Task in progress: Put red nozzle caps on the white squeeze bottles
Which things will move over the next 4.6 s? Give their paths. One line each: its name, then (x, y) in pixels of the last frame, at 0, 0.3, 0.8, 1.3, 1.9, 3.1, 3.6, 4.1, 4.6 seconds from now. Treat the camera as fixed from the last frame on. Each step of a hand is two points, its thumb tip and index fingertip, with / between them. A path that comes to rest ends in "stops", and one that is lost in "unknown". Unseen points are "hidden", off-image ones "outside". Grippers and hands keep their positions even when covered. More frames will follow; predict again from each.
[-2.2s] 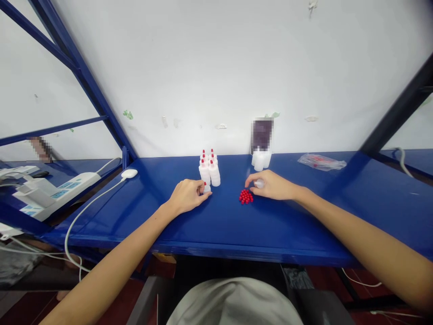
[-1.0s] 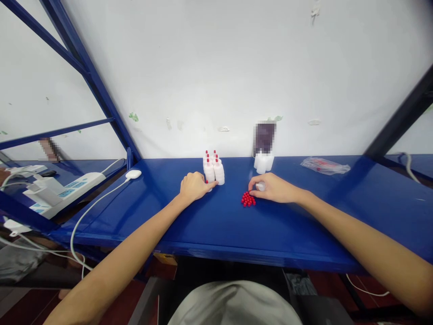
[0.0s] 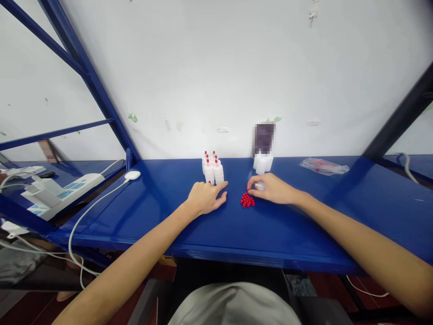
white squeeze bottle: (259, 186) (259, 186) (261, 181) (267, 182) hidden (208, 173) hidden hidden hidden
white squeeze bottle: hidden hidden hidden hidden hidden (259, 163) (262, 165) (262, 182) (257, 182)
red nozzle cap: hidden hidden (247, 183) (250, 180) (250, 187) (209, 171) hidden hidden hidden
left hand: (225, 193)/(225, 184) (225, 192)/(222, 181) (226, 192)/(221, 181) (248, 184)/(253, 177) (251, 191)/(251, 190) (213, 177)/(209, 176) (232, 188)/(237, 184) (242, 192)/(247, 192) (253, 184)/(256, 182)
right hand: (249, 192)/(249, 193) (249, 192)/(249, 192) (247, 185)/(247, 185) (250, 180)/(251, 181) (247, 189)/(250, 197) (255, 177)/(255, 179) (266, 172)/(261, 169) (258, 177)/(253, 180) (254, 180)/(250, 179)

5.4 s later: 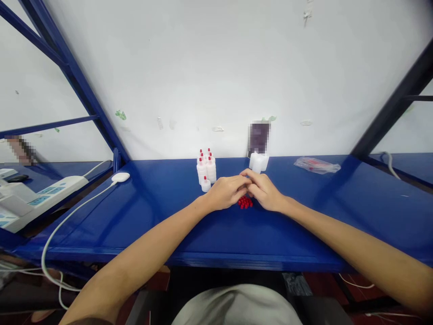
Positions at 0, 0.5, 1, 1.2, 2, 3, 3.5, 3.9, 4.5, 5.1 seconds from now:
white squeeze bottle: (223, 174) (205, 169) (205, 169) (205, 169) hidden hidden hidden hidden hidden hidden
white squeeze bottle: (256, 164) (256, 164) (263, 151) (263, 153) (262, 155) (256, 167) (250, 176) (245, 179) (247, 179) (243, 180)
red nozzle cap: hidden hidden hidden hidden hidden (241, 196) (234, 172) (239, 173) (240, 176) (218, 169)
left hand: (246, 189)/(251, 187) (209, 167)/(203, 170) (208, 173)/(199, 176) (208, 173)/(201, 176) (235, 188)/(240, 187) (239, 197)/(243, 196) (237, 177)/(237, 176) (239, 177)/(240, 174) (240, 181)/(243, 176) (239, 182)/(244, 178)
right hand: (247, 185)/(240, 183) (269, 146)/(270, 135) (260, 151)/(266, 141) (260, 154)/(260, 145) (258, 156)/(256, 148) (254, 163)/(253, 150) (245, 167)/(244, 168) (238, 183)/(243, 184) (239, 182)/(244, 186) (238, 177)/(242, 188)

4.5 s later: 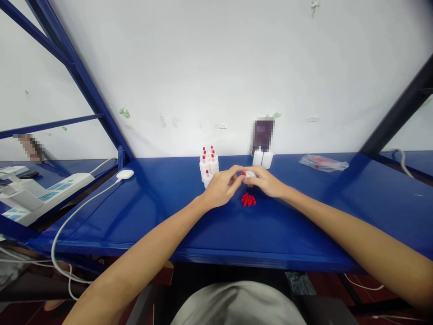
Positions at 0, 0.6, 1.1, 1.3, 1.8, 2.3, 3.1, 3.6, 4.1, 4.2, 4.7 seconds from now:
white squeeze bottle: (250, 176) (247, 177) (203, 168) (205, 168) hidden hidden hidden hidden hidden hidden hidden
white squeeze bottle: hidden hidden (257, 176) (256, 176) (254, 174) (252, 174) (247, 180) (242, 178) (237, 176) (236, 175) (202, 167)
red nozzle cap: (244, 173) (221, 166) (204, 161) hidden hidden hidden hidden hidden hidden hidden hidden
red nozzle cap: hidden hidden hidden hidden hidden (246, 191) hidden hidden hidden (232, 169) (204, 159)
left hand: (243, 178)/(246, 174) (243, 180)/(248, 176) (207, 164)/(203, 166) (209, 167)/(205, 170) (234, 181)/(237, 178) (243, 192)/(247, 192) (241, 180)/(244, 177) (241, 183)/(244, 181) (240, 181)/(243, 178) (232, 173)/(232, 171) (208, 160)/(206, 163)
right hand: (242, 179)/(247, 183) (241, 174)/(246, 186) (249, 169)/(251, 176) (251, 164)/(249, 175) (249, 162)/(247, 173) (247, 163)/(245, 172) (241, 175)/(246, 186) (239, 177)/(238, 184) (241, 176)/(241, 187) (242, 172)/(244, 185) (244, 173)/(250, 180)

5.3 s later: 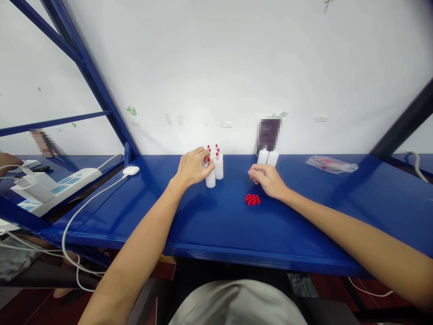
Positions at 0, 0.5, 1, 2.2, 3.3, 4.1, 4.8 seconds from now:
white bottle nozzle top: hidden (256, 175) (255, 174) hidden (222, 180) stops
left hand: (211, 162)/(207, 165) (222, 164)/(218, 167) (245, 196)/(253, 194) (248, 181)/(250, 179) (245, 189)/(245, 189) (248, 193)/(254, 197) (247, 191)/(248, 191)

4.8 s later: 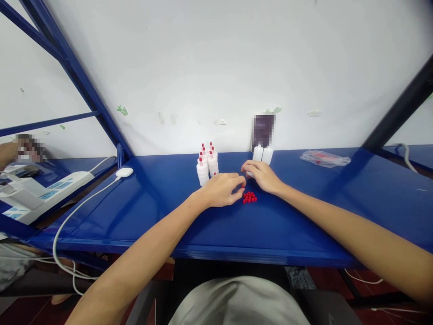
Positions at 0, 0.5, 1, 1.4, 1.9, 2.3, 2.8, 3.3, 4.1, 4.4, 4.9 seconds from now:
white bottle nozzle top: (249, 173) (243, 175) (230, 173) (219, 171) (234, 180) (234, 180) (247, 204) (218, 165) hidden hidden hidden
red nozzle cap: (243, 187) hidden hidden hidden (229, 191) (229, 191) (247, 195) hidden hidden hidden hidden
left hand: (243, 188)/(243, 188) (242, 177)/(246, 175) (242, 179)/(245, 176) (218, 168)/(217, 165) (218, 165)/(218, 164) (231, 183)/(231, 180) (250, 210)/(247, 197) (216, 170)/(222, 164) (243, 190)/(245, 188) (285, 206)/(283, 195) (287, 198)/(285, 198)
right hand: (245, 166)/(244, 174) (242, 171)/(244, 185) (240, 173)/(240, 176) (243, 167)/(247, 178) (241, 172)/(243, 177) (240, 178)/(236, 177) (241, 176)/(239, 179) (244, 172)/(241, 175) (247, 166)/(244, 171) (254, 159)/(253, 165) (256, 156)/(254, 164)

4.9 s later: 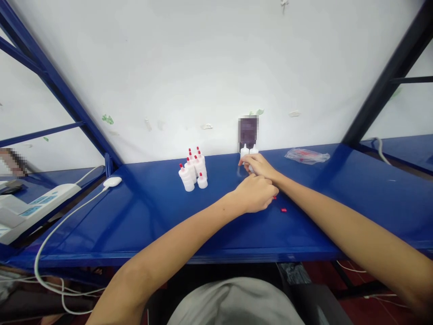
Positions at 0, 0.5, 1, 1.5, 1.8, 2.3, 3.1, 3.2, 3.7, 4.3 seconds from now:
red nozzle cap: (283, 210) (293, 214) (248, 181) hidden hidden hidden hidden hidden hidden hidden
left hand: (272, 197)/(271, 198) (288, 217)/(289, 217) (248, 186)/(252, 185) (231, 182)/(235, 180) (230, 182)/(233, 180) (230, 185)/(233, 182) (230, 186)/(231, 182) (230, 188)/(231, 184) (231, 189)/(232, 186) (234, 177)/(237, 174)
right hand: (242, 158)/(241, 166) (241, 159)/(241, 168) (242, 158)/(238, 169) (234, 178)/(232, 178) (233, 178)/(233, 179) (231, 178)/(232, 182) (231, 179)/(230, 178) (231, 180)/(231, 180) (230, 181)/(231, 181) (230, 172)/(228, 168)

